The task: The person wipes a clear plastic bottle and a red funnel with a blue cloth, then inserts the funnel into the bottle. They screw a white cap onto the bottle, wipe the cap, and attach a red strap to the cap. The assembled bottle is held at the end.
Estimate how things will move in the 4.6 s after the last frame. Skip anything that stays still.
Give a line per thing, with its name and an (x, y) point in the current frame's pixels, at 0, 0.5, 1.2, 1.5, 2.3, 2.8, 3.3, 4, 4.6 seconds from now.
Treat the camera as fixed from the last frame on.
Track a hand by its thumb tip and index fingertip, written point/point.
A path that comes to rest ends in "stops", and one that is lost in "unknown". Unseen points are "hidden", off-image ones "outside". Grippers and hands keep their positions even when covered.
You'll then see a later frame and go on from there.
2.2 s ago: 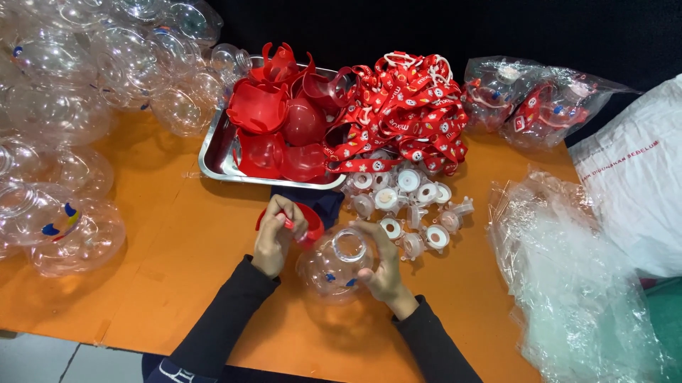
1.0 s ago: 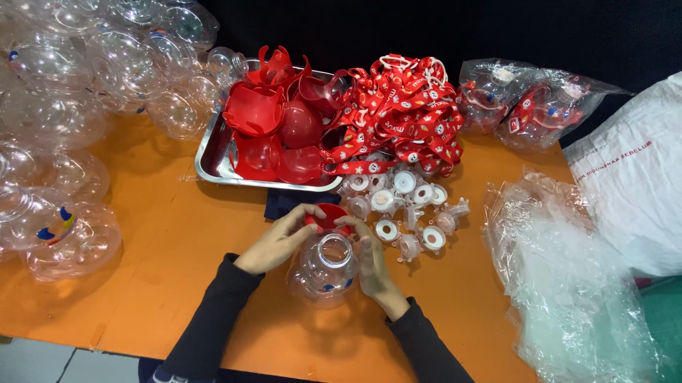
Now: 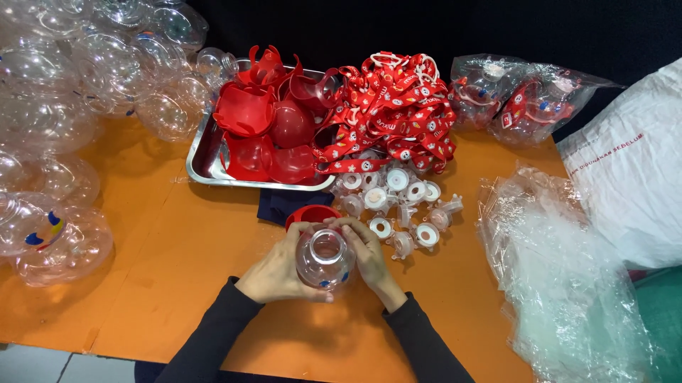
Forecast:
clear snowman-shaped plastic bottle: (323, 261) (320, 255) (322, 260) (325, 263) (331, 260) (338, 252) (335, 256) (331, 247) (330, 247)
red funnel-like plastic piece: (313, 216) (322, 213) (322, 211) (326, 215) (331, 216) (331, 215) (329, 217) (326, 229) (327, 231)
left hand: (336, 302)/(318, 233) (336, 287)/(318, 227) (338, 287)/(308, 244) (337, 291)/(310, 247) (342, 287)/(309, 256) (344, 281)/(314, 249) (334, 284)/(312, 249) (332, 272)/(303, 250) (332, 272)/(303, 252)
right hand: (346, 226)/(325, 228) (349, 224)/(332, 230) (352, 225)/(334, 234) (355, 227)/(337, 237) (376, 235)/(341, 237) (384, 245)/(353, 233) (372, 239)/(345, 234) (362, 238)/(355, 221) (362, 238)/(355, 221)

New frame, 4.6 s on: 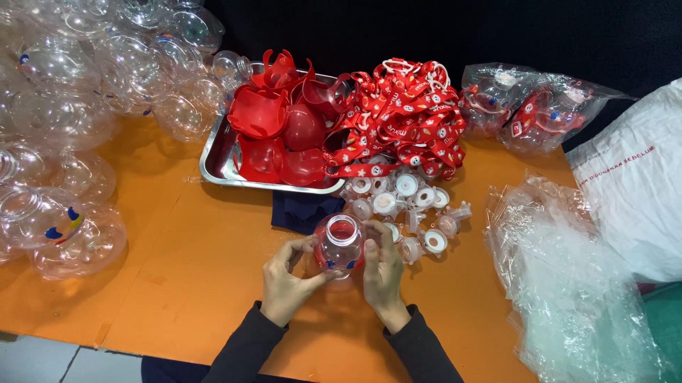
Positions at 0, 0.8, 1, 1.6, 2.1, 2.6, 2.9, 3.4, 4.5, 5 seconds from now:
clear snowman-shaped plastic bottle: (339, 250) (365, 214) (364, 214) (356, 224) (350, 226) (344, 231) (350, 238) stops
red funnel-like plastic piece: (336, 234) (353, 215) (352, 214) (352, 224) (348, 226) (339, 232) (339, 239) stops
white cap with clear crown rim: (415, 219) (415, 219) (415, 219) (415, 219) (415, 219) (415, 219) (419, 218) (425, 211) (408, 208) (390, 224)
dark blue cloth: (302, 210) (302, 210) (302, 210) (302, 210) (302, 210) (302, 210) (302, 210) (302, 210) (286, 206) (283, 212)
left hand: (340, 275)/(311, 254) (325, 228)/(320, 182) (344, 253)/(342, 198) (345, 267)/(340, 205) (338, 273)/(334, 200) (351, 266)/(337, 208) (352, 273)/(342, 216) (307, 224)/(324, 194) (293, 225)/(294, 224) (353, 262)/(339, 199)
right hand: (371, 242)/(364, 225) (377, 238)/(393, 193) (382, 237)/(390, 194) (360, 258)/(396, 191) (357, 262)/(374, 207) (417, 215)/(421, 196) (423, 211)/(429, 209) (423, 216)/(434, 206) (409, 220)/(408, 212) (394, 238)/(405, 229)

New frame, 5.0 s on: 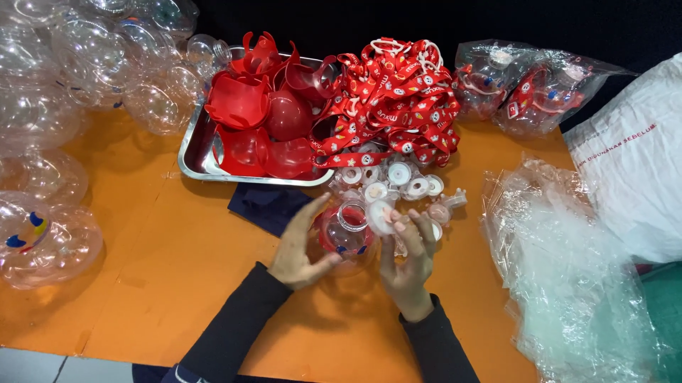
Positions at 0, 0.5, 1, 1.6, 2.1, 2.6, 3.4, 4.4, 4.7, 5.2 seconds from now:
white cap with clear crown rim: (382, 217) (401, 199) (406, 210) (380, 218) (347, 208) (352, 210) stops
left hand: (344, 257)/(328, 192) (358, 266)/(330, 202) (299, 207)/(288, 194) (360, 258)/(333, 195) (357, 252)/(328, 194) (360, 253)/(333, 195) (355, 257)/(331, 200) (359, 253)/(334, 196) (359, 250)/(331, 196) (357, 267)/(329, 195)
right hand: (386, 231)/(397, 221) (416, 209)/(416, 194) (407, 212)/(409, 198) (383, 233)/(385, 216) (350, 228)/(342, 211) (343, 228)/(352, 209) (341, 230)/(359, 222) (347, 235)/(357, 191) (339, 228)/(345, 198) (351, 232)/(364, 189)

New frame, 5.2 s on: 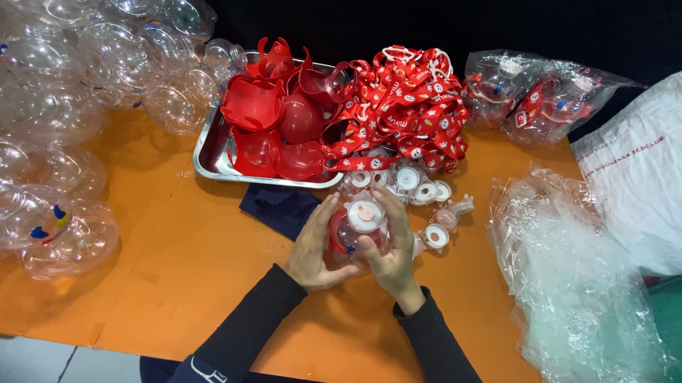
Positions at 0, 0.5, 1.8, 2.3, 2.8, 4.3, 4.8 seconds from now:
clear snowman-shaped plastic bottle: (353, 236) (350, 241) (349, 236) (338, 248) stops
red funnel-like plastic piece: (339, 232) (336, 232) (337, 229) (323, 243) stops
white cap with clear crown rim: (364, 214) (364, 216) (361, 212) (349, 221) stops
dark blue cloth: (278, 210) (289, 207) (300, 159) (337, 179) (363, 186) (368, 203) (370, 200)
left hand: (364, 269)/(338, 197) (301, 227)/(277, 205) (296, 170)/(303, 169) (329, 192)/(338, 186) (327, 198)/(346, 177) (342, 185)/(350, 190) (361, 198)/(359, 175)
right hand: (360, 234)/(374, 192) (449, 201)/(435, 181) (334, 260)/(373, 178) (376, 229)/(376, 180) (399, 189)/(371, 189) (390, 205)/(375, 219) (388, 206)/(390, 174)

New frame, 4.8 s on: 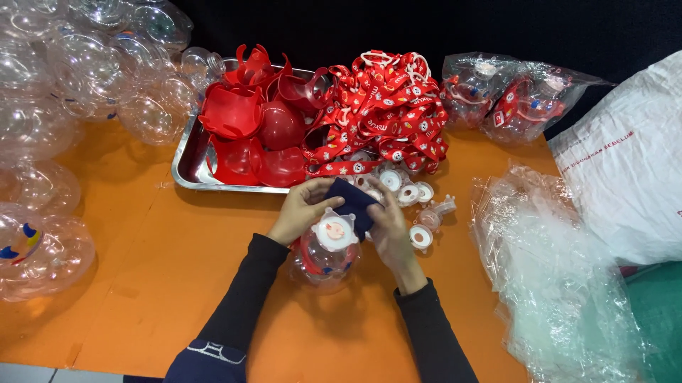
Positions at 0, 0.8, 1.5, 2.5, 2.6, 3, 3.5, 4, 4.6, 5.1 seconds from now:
clear snowman-shaped plastic bottle: (325, 255) (332, 231) (330, 236) (329, 255) (330, 256) (328, 270) (334, 280) (336, 282) (334, 228) (332, 228)
red funnel-like plastic piece: (309, 253) (316, 228) (314, 232) (313, 245) (314, 243) (313, 254) (321, 261) (323, 258) (317, 225) (314, 226)
white cap with clear crown rim: (335, 231) (342, 195) (343, 197) (349, 212) (352, 214) (355, 228) (366, 240) (373, 246) (349, 191) (349, 191)
dark blue cloth: (353, 204) (371, 221) (342, 234) (378, 220) (376, 221) (376, 230) (376, 227) (380, 230) (370, 221) (372, 221)
left hand: (345, 202)/(342, 179) (341, 246)/(332, 195) (340, 240)/(337, 197) (329, 253)/(341, 217) (334, 255)/(346, 218) (332, 268)/(351, 242) (338, 277)/(354, 254) (342, 284)/(354, 260) (350, 241)/(336, 191) (350, 239)/(334, 189)
right hand: (371, 209)/(372, 177) (369, 232)/(365, 208) (345, 245)/(329, 218) (377, 235)/(378, 220) (378, 235)/(377, 215) (387, 225)/(381, 222) (392, 219)/(348, 210) (397, 218)/(353, 214) (373, 250)/(365, 209) (368, 232)/(357, 209)

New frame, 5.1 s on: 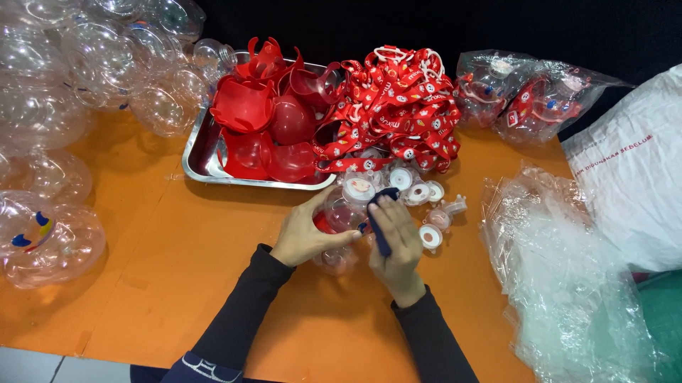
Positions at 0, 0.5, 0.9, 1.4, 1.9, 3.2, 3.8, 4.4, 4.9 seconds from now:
white cap with clear crown rim: (359, 187) (361, 193) (371, 208) (371, 215) (370, 217) (360, 206) (372, 215) stops
dark blue cloth: (382, 218) (393, 215) (385, 223) (382, 229) (388, 212) (373, 222) (390, 212) (410, 217) (397, 223)
left hand: (358, 235)/(343, 184) (359, 243)/(345, 185) (360, 252)/(348, 188) (360, 261)/(353, 192) (363, 263)/(358, 192) (363, 253)/(353, 185) (361, 259)/(357, 190) (356, 259)/(355, 192) (353, 259)/(353, 189)
right hand: (377, 229)/(367, 205) (400, 227)/(385, 204) (379, 244)/(360, 216) (386, 251)/(364, 223) (392, 227)/(373, 204) (366, 240)/(356, 218) (396, 236)/(384, 203) (420, 236)/(402, 211) (408, 234)/(389, 220)

